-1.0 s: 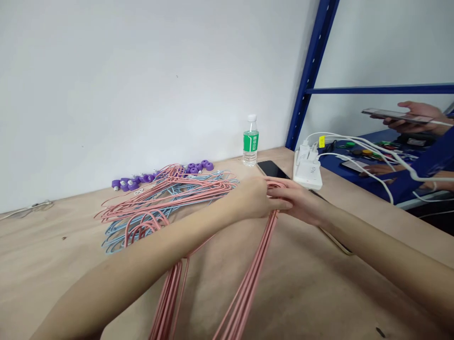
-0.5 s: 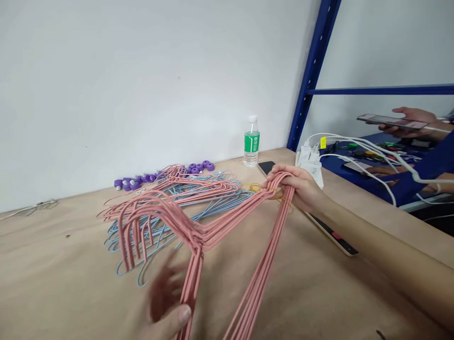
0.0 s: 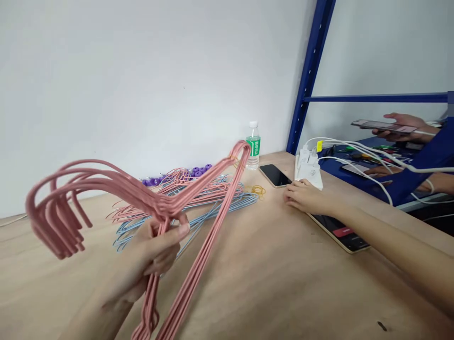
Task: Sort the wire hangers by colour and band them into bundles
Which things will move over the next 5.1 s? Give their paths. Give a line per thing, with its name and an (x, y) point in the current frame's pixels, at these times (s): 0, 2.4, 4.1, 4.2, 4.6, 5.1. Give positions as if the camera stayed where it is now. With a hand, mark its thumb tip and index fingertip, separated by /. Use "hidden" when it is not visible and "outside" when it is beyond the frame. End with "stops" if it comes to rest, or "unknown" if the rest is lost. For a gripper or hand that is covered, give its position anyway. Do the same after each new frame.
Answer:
bundle of pink wire hangers: (181, 227) (154, 207) hidden hidden (231, 258) (233, 255)
yellow rubber band: hidden (191, 237) hidden hidden (283, 240) hidden
yellow rubber band: hidden hidden hidden hidden (239, 198) (242, 219)
left hand: (192, 221)/(184, 231) (128, 163)/(118, 185) unknown
right hand: (286, 203)/(291, 203) (231, 212)/(228, 210) (226, 224)/(227, 215) (226, 229)/(225, 218) (237, 212)/(216, 179) (238, 238)/(220, 166)

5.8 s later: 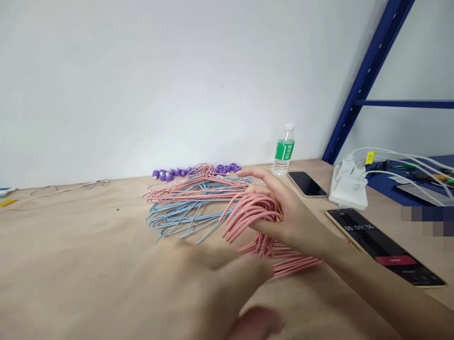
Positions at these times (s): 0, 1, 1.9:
yellow rubber band: hidden (197, 258) (212, 253)
left hand: (243, 228)/(259, 252) (190, 258)/(190, 275) (196, 254)/(194, 267)
right hand: (246, 218)/(235, 178) (249, 201)/(242, 174) (259, 194)/(250, 173)

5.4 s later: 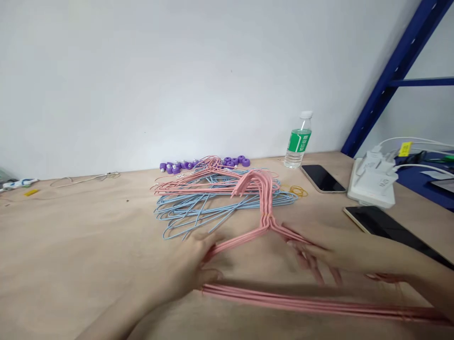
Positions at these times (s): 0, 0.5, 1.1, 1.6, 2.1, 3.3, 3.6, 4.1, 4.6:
bundle of pink wire hangers: (268, 255) (251, 276) (282, 255) stops
bundle of pink wire hangers: (211, 179) (211, 179) (212, 177) (215, 182) (214, 178) (256, 240) (256, 236) (242, 226) (244, 230)
yellow rubber band: (203, 286) (183, 295) (183, 295) (183, 295) (183, 295) hidden hidden hidden hidden
yellow rubber band: (267, 216) (255, 237) (248, 240) (248, 240) (248, 240) hidden hidden hidden hidden
left hand: (215, 279)/(223, 250) (208, 239)/(213, 239) (202, 173)/(200, 167) (204, 180)/(198, 180) (203, 176)/(198, 176) (256, 242)/(260, 225) (248, 235)/(253, 217) (264, 226)/(257, 210) (261, 228)/(261, 220)

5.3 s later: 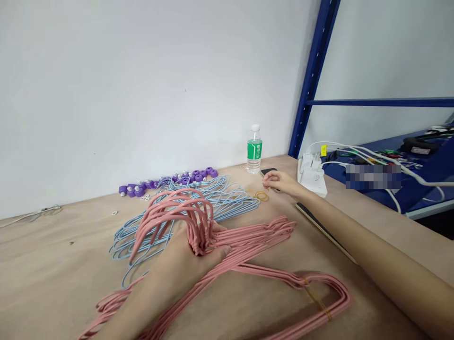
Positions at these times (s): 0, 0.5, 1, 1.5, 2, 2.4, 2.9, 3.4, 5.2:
bundle of pink wire hangers: (206, 250) (173, 223) (187, 228) (190, 223) (189, 216) (186, 217) (170, 222) (156, 216) (196, 228)
yellow rubber band: (268, 188) (276, 183) (300, 186) (297, 175) (277, 172) hidden hidden hidden (260, 185)
left hand: (226, 244)/(229, 239) (175, 203)/(155, 225) (182, 210)/(155, 224) (185, 212)/(151, 226) (180, 200)/(177, 211) (176, 201)/(175, 205) (152, 207)/(145, 195) (148, 189)/(136, 194) (272, 182)/(260, 180)
right hand: (260, 182)/(264, 183) (257, 171)/(252, 153) (281, 175)/(267, 147) (294, 153)/(275, 131) (262, 151)/(267, 135) (255, 180)/(241, 170) (250, 191)/(229, 187) (263, 163)/(233, 148) (241, 174)/(247, 170)

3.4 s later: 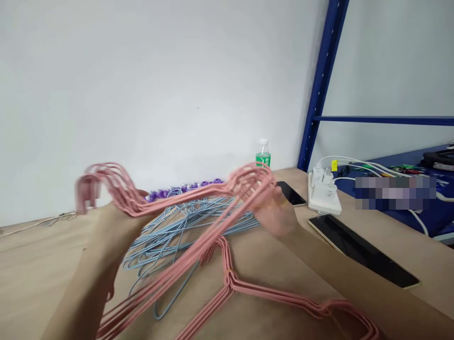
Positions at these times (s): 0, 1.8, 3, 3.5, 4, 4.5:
bundle of pink wire hangers: (174, 227) (210, 241) (201, 258) stops
yellow rubber band: hidden (272, 200) (269, 183) (267, 187) (277, 210) (289, 204)
left hand: (166, 200)/(155, 204) (284, 197)/(273, 195) (242, 180)/(241, 184) (269, 220)/(269, 209) (279, 234)/(265, 224) (285, 242)/(273, 225)
right hand: (276, 180)/(245, 163) (253, 188)/(259, 184) (256, 188)/(265, 177) (263, 185)/(274, 188) (274, 220)/(281, 209) (294, 214)/(298, 206)

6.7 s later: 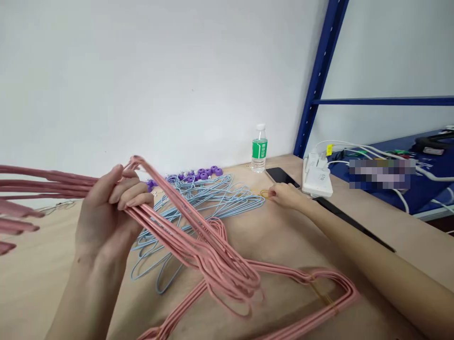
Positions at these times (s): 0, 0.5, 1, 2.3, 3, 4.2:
bundle of pink wire hangers: (145, 210) (138, 206) (146, 204) (154, 202) (166, 207) (188, 224)
yellow rubber band: (268, 194) (261, 180) (256, 207) (219, 201) (231, 216) (243, 204)
left hand: (120, 172)/(113, 174) (80, 171)/(88, 203) (84, 178)/(107, 210) (102, 176)/(120, 211) (132, 174)/(150, 205) (205, 231)/(191, 228)
right hand: (272, 196)/(271, 202) (255, 178)/(258, 176) (238, 219)/(240, 156) (244, 183)/(228, 188) (230, 220)/(221, 218) (271, 188)/(269, 192)

